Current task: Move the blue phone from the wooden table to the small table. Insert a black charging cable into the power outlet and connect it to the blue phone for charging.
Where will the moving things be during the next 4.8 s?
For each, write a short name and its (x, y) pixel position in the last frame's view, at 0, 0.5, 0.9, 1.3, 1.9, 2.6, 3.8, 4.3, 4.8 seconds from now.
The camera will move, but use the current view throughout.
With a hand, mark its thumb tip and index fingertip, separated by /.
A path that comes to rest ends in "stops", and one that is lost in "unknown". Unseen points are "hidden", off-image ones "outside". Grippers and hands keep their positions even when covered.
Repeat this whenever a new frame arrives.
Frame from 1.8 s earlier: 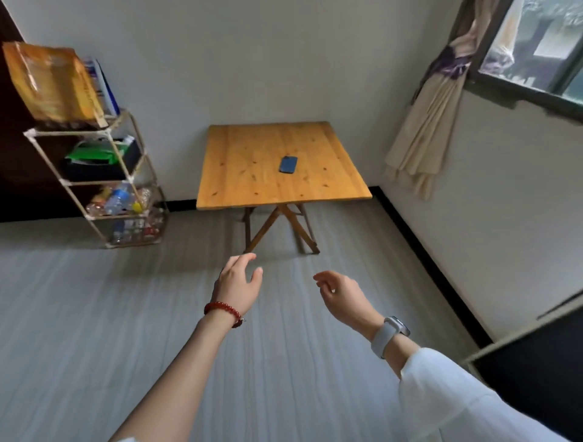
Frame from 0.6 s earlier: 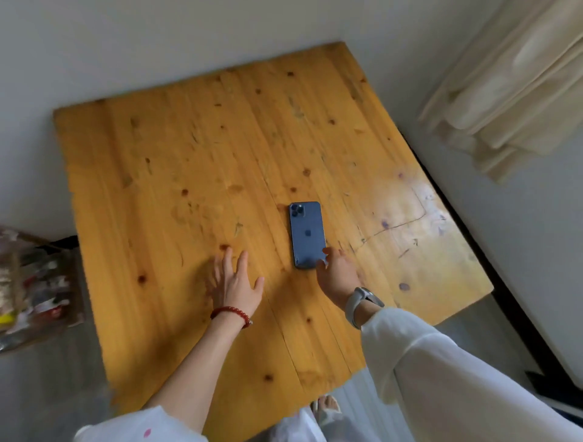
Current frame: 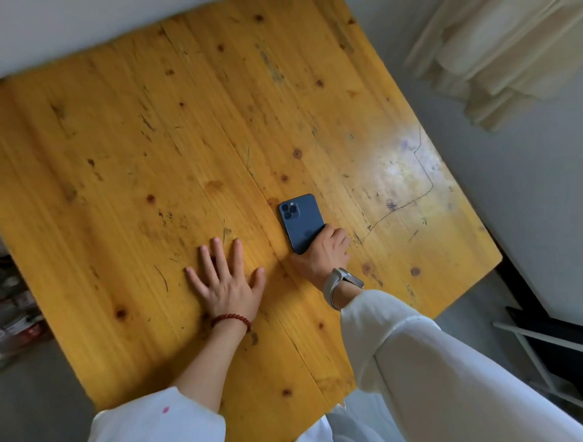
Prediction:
blue phone: (303, 224) (449, 327) outside outside outside outside outside stops
left hand: (260, 269)/(234, 239) (355, 316)/(340, 287) outside outside outside outside outside outside outside
right hand: (293, 254)/(322, 233) (436, 362)/(458, 330) outside outside outside outside outside outside outside

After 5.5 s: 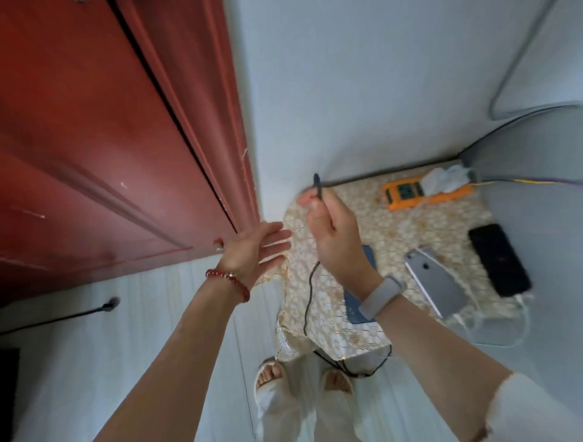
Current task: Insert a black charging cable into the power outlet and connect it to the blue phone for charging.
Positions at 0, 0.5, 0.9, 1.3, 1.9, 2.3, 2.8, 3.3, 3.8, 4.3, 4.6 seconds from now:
black charging cable with white plug: (310, 292) (290, 318) (321, 291) (315, 311) (276, 279) (301, 289) (300, 286) (297, 279) (298, 268) (297, 251) (295, 249)
left hand: (271, 222)/(285, 227) (353, 232)/(382, 229) (366, 313)/(396, 316) (327, 255)/(345, 254) (391, 236)/(403, 223) (417, 219)/(430, 195) (412, 199)/(412, 198) (394, 203)/(394, 206) (387, 184)/(382, 190) (386, 168)/(383, 177) (382, 169)/(378, 177)
right hand: (313, 202)/(298, 207) (421, 238)/(375, 259) (382, 194)/(384, 190) (376, 148)/(361, 132) (423, 236)/(408, 185) (433, 222)/(406, 207) (429, 158)/(424, 156) (427, 176)/(432, 177) (428, 173)/(432, 176) stops

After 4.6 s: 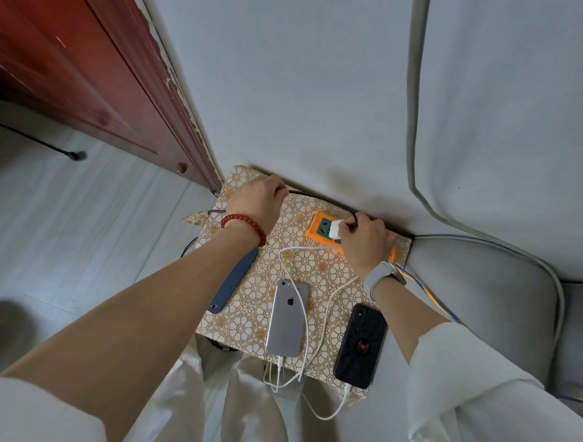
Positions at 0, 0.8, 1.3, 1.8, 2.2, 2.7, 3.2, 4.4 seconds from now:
black charging cable with white plug: (215, 211) (214, 206) (278, 201) (277, 205) (268, 196) (201, 241) (122, 279) outside
left hand: (282, 184)/(282, 191) (282, 187)/(280, 193) (267, 201)/(272, 200) (266, 206)/(270, 205) (263, 195)/(266, 198) (201, 240)/(199, 239) (137, 249)/(130, 256) outside
right hand: (347, 220)/(351, 225) (341, 225)/(347, 223) (342, 219)/(343, 224) (343, 219)/(343, 228) (336, 223)/(337, 223) (341, 224)/(343, 226) (161, 315)/(166, 274) outside

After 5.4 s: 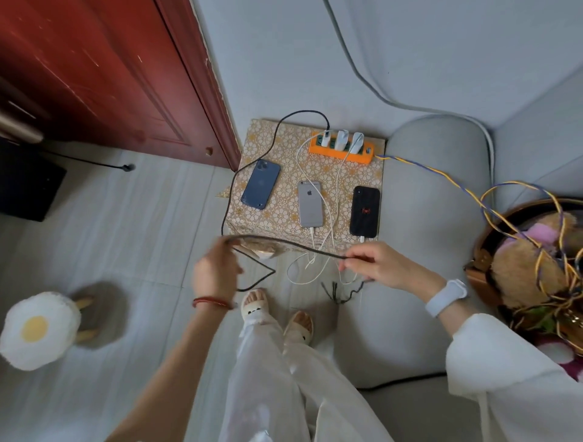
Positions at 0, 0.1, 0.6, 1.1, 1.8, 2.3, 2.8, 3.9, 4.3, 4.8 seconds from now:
black charging cable with white plug: (239, 238) (222, 239) (235, 250) (272, 258) (219, 264) (240, 246) (238, 250) (226, 229) (224, 211) (230, 198)
left hand: (224, 248)/(236, 240) (202, 250)/(205, 238) (219, 263)/(232, 261) (274, 271)/(282, 272) (235, 276)/(246, 274) (275, 256)/(286, 264) (286, 242)/(295, 238) (262, 240)/(261, 246) (239, 232)/(236, 236) (247, 193)/(250, 190)
right hand: (342, 261)/(339, 273) (357, 258)/(353, 272) (341, 264)/(347, 275) (324, 276)/(330, 285) (372, 238)/(367, 241) (327, 256)/(329, 254) (312, 279)/(311, 283) (261, 255)/(266, 255) (274, 224)/(270, 227) (271, 208)/(270, 214)

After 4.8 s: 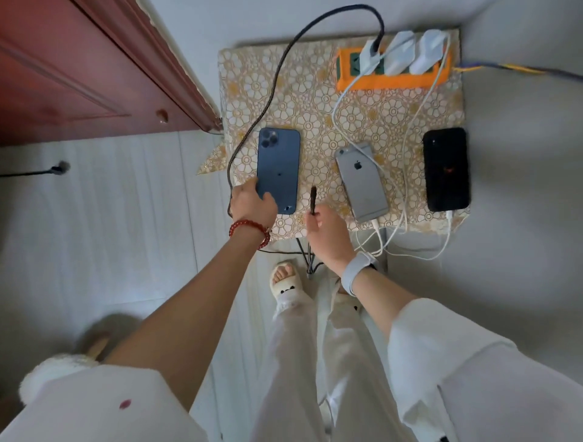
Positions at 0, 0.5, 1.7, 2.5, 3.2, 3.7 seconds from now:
blue phone: (278, 170) (294, 184) (304, 205) (320, 202) (328, 189) (326, 185)
black charging cable with white plug: (230, 196) (231, 194) (233, 203) (233, 193) (233, 193) (234, 166)
left hand: (263, 196)/(261, 183) (282, 196)/(286, 196) (300, 221)/(302, 218) (312, 219)/(311, 214) (318, 212)/(307, 196) (246, 169)/(233, 167)
right hand: (310, 211)/(308, 218) (331, 217)/(320, 209) (326, 259)/(332, 284) (356, 242)/(344, 244) (348, 220)/(351, 186) (320, 215)/(320, 186)

